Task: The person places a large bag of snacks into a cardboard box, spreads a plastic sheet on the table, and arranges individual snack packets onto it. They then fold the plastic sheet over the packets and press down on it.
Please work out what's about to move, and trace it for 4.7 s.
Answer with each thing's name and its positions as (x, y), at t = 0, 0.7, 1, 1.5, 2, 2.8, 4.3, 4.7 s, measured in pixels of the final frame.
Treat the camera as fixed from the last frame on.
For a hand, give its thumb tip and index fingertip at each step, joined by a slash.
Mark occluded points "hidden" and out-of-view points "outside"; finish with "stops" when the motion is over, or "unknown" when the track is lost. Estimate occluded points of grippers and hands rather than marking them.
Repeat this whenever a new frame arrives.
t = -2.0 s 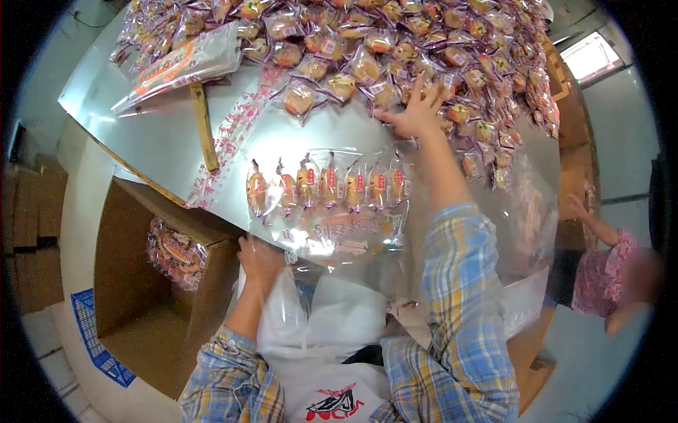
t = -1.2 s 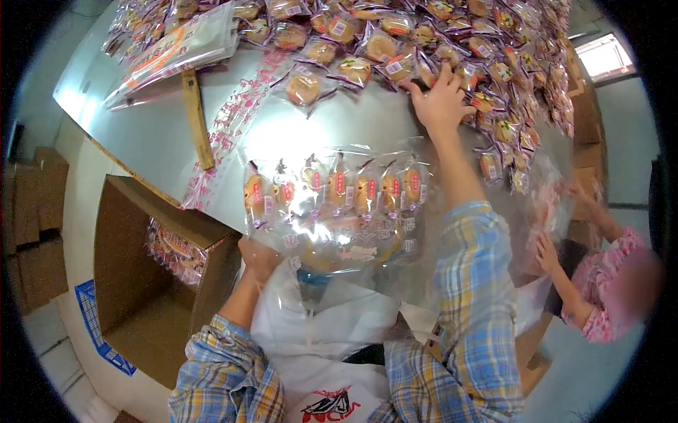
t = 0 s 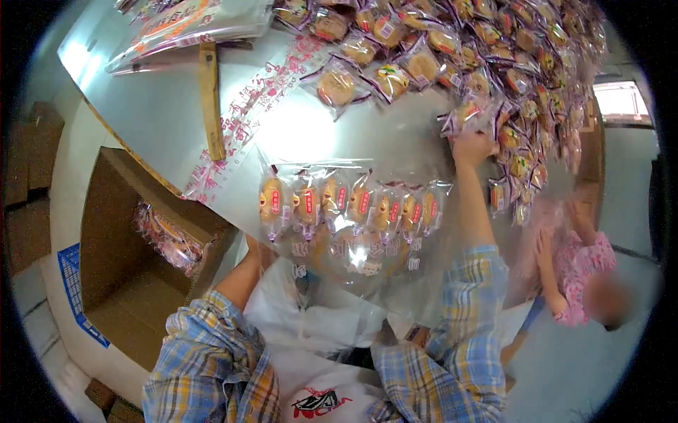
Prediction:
purple-edged snack packet: (464, 118) (505, 140) (435, 314) (258, 413) (257, 418) (281, 399) (349, 388) (343, 389)
purple-edged snack packet: (485, 114) (524, 129) (485, 295) outside (291, 410) (363, 401) (403, 417) (389, 407)
left hand: (274, 206)/(278, 199) (254, 241)/(249, 240) (225, 324)/(232, 320) (258, 413)/(252, 377) (256, 420)/(260, 382) (245, 392)/(281, 360) (363, 393)/(356, 357) (350, 397)/(347, 363)
right hand: (461, 120)/(473, 118) (518, 153)/(507, 157) (461, 310)/(466, 286) outside/(323, 410) outside/(288, 398) (350, 408)/(367, 375) (351, 422)/(383, 422) (366, 404)/(382, 407)

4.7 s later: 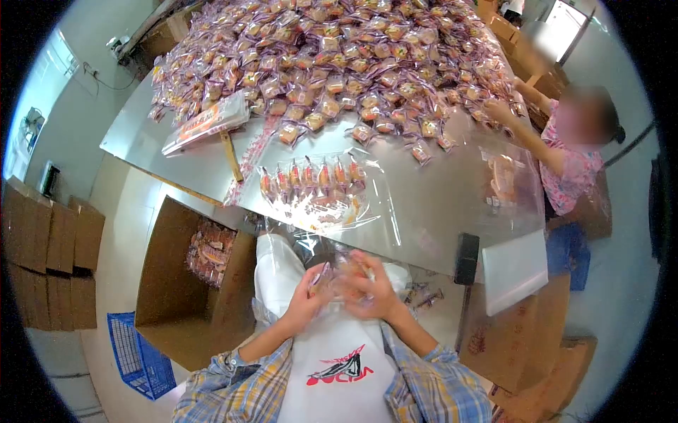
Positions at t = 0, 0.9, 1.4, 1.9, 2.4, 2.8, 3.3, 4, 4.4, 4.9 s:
clear printed plastic bag: (320, 201) (320, 201) (326, 207) (323, 199) (329, 195) (328, 188) (328, 189) (328, 194) stops
purple-edged snack packet: (321, 280) (305, 225) (331, 207) hidden hidden hidden hidden hidden hidden hidden
purple-edged snack packet: (353, 277) (362, 222) (369, 204) (366, 193) (371, 185) (371, 173) (372, 165) (361, 165) stops
left hand: (331, 293)/(325, 266) (324, 230)/(312, 212) (340, 214)/(348, 199) (352, 205)/(353, 185) (351, 171)/(348, 158) (351, 171)/(350, 163) (345, 165)/(341, 155) (345, 170)/(344, 154) (362, 177)/(353, 153) (359, 173)/(356, 151)
right hand: (346, 297)/(344, 275) (344, 227)/(365, 205) (373, 202)/(372, 194) (378, 189)/(371, 182) (377, 181)/(373, 172) (363, 175)/(377, 162) (357, 165)/(373, 153) (354, 171)/(364, 157) (363, 184)/(372, 159) (386, 188)/(390, 183)

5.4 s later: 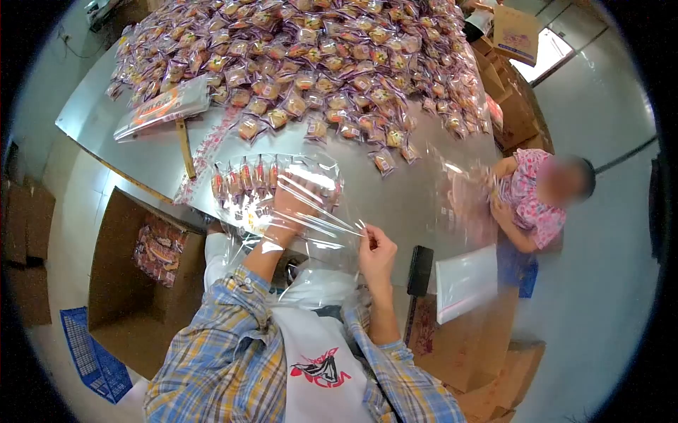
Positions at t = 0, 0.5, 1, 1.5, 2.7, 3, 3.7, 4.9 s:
clear printed plastic bag: (288, 211) (282, 211) (277, 211) (276, 208) (274, 204) (273, 205) (263, 203) (260, 213)
row of snack packets: (271, 177) (273, 179) (267, 180) (262, 179) (251, 178) (253, 174) (244, 175) (243, 183)
left hand: (318, 197)/(316, 179) (312, 204)/(316, 175) (307, 192)/(308, 172) (301, 184)/(302, 172) (296, 177)/(300, 153) (301, 176)/(306, 151) (302, 182)/(309, 163) (304, 189)/(305, 170)
right hand: (363, 234)/(364, 225) (302, 256)/(311, 232) (317, 199)/(320, 177) (318, 187)/(319, 171) (295, 194)/(308, 159) (310, 199)/(316, 177) (312, 196)/(320, 177) (329, 234)/(329, 231)

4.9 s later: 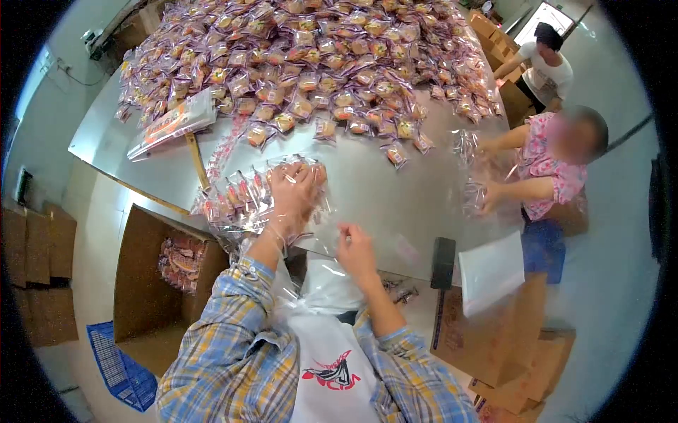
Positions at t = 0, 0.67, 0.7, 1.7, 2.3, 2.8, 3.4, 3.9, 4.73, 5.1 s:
row of snack packets: (254, 188) (253, 188) (253, 190) (250, 185) (251, 183) (250, 178) stops
left hand: (316, 189)/(314, 170) (309, 188)/(304, 164) (306, 191)/(301, 165) (279, 190)/(286, 168) (280, 188)/(282, 171) (279, 191)/(279, 164) (274, 181)/(269, 161) (303, 184)/(304, 162) (309, 180)/(317, 156) (312, 170)/(313, 152)
right hand: (344, 232)/(344, 229) (348, 234)/(350, 227) (350, 233)/(353, 226) (293, 185)/(290, 169) (303, 187)/(300, 169) (285, 194)/(285, 169) (289, 180)/(284, 163) (302, 225)/(301, 201) (323, 225)/(327, 211) (342, 224)/(335, 214)

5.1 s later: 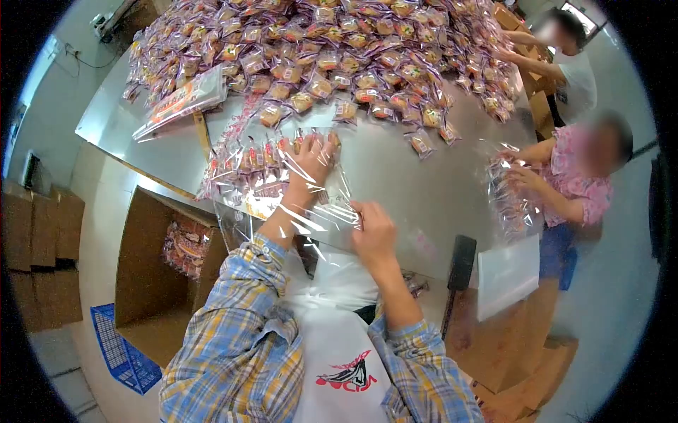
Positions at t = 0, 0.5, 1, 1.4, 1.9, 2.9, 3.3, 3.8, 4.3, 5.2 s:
clear printed plastic bag: (281, 194) (281, 190) (285, 194) (288, 197) (277, 190) (279, 185) (276, 188) (269, 196) (264, 199) (275, 201)
row of snack packets: (265, 157) (265, 154) (267, 152) (273, 155) (265, 151) (254, 148) (261, 152) (257, 160) stops
left hand: (330, 155)/(332, 135) (332, 159)/(329, 144) (321, 190)/(316, 159) (280, 177)/(279, 153) (279, 246)/(269, 244) (229, 232)/(228, 219) (240, 242)/(240, 231) (221, 244)/(217, 232) (209, 254)/(197, 246) (304, 174)/(300, 149)
right hand: (361, 218)/(353, 206) (352, 220)/(349, 210) (338, 242)/(338, 236) (291, 200)/(293, 174) (276, 176)/(267, 152) (259, 183)/(243, 160) (228, 187)/(224, 168) (263, 173)/(259, 152) (281, 182)/(280, 148) (299, 207)/(312, 174)

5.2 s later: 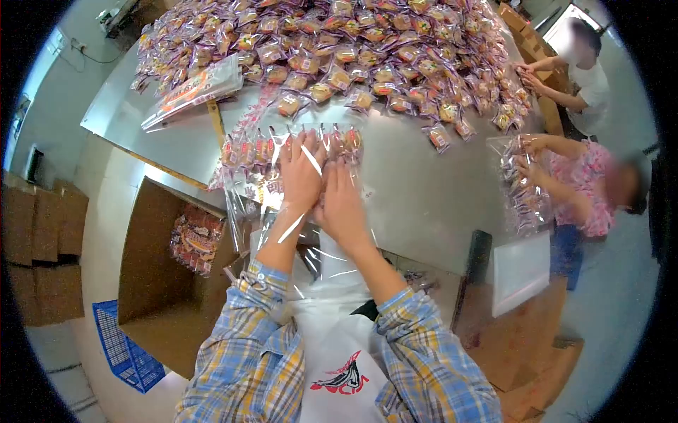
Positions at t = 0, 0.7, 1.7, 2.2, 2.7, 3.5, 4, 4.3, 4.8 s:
clear printed plastic bag: (295, 190) (294, 181) (307, 188) (307, 189) (303, 189) (334, 185) stops
purple-edged snack packet: hidden (326, 190) (347, 181) (286, 190) (279, 198) (316, 190) (296, 195) (287, 194) (289, 194)
left hand: (325, 163)/(322, 137) (319, 151)/(322, 133) (334, 254)/(334, 237) (250, 259)/(250, 246) (256, 255)/(247, 244) (314, 228)/(307, 221) (296, 251)/(288, 251) (299, 252)/(292, 258) (298, 261)/(283, 253)
right hand: (320, 197)/(335, 163) (321, 205)/(335, 170) (345, 190)/(351, 169) (284, 200)/(276, 173) (276, 218)/(280, 176) (341, 166)/(342, 165) (298, 209)/(301, 184) (284, 211)/(290, 182) (297, 214)/(302, 187)

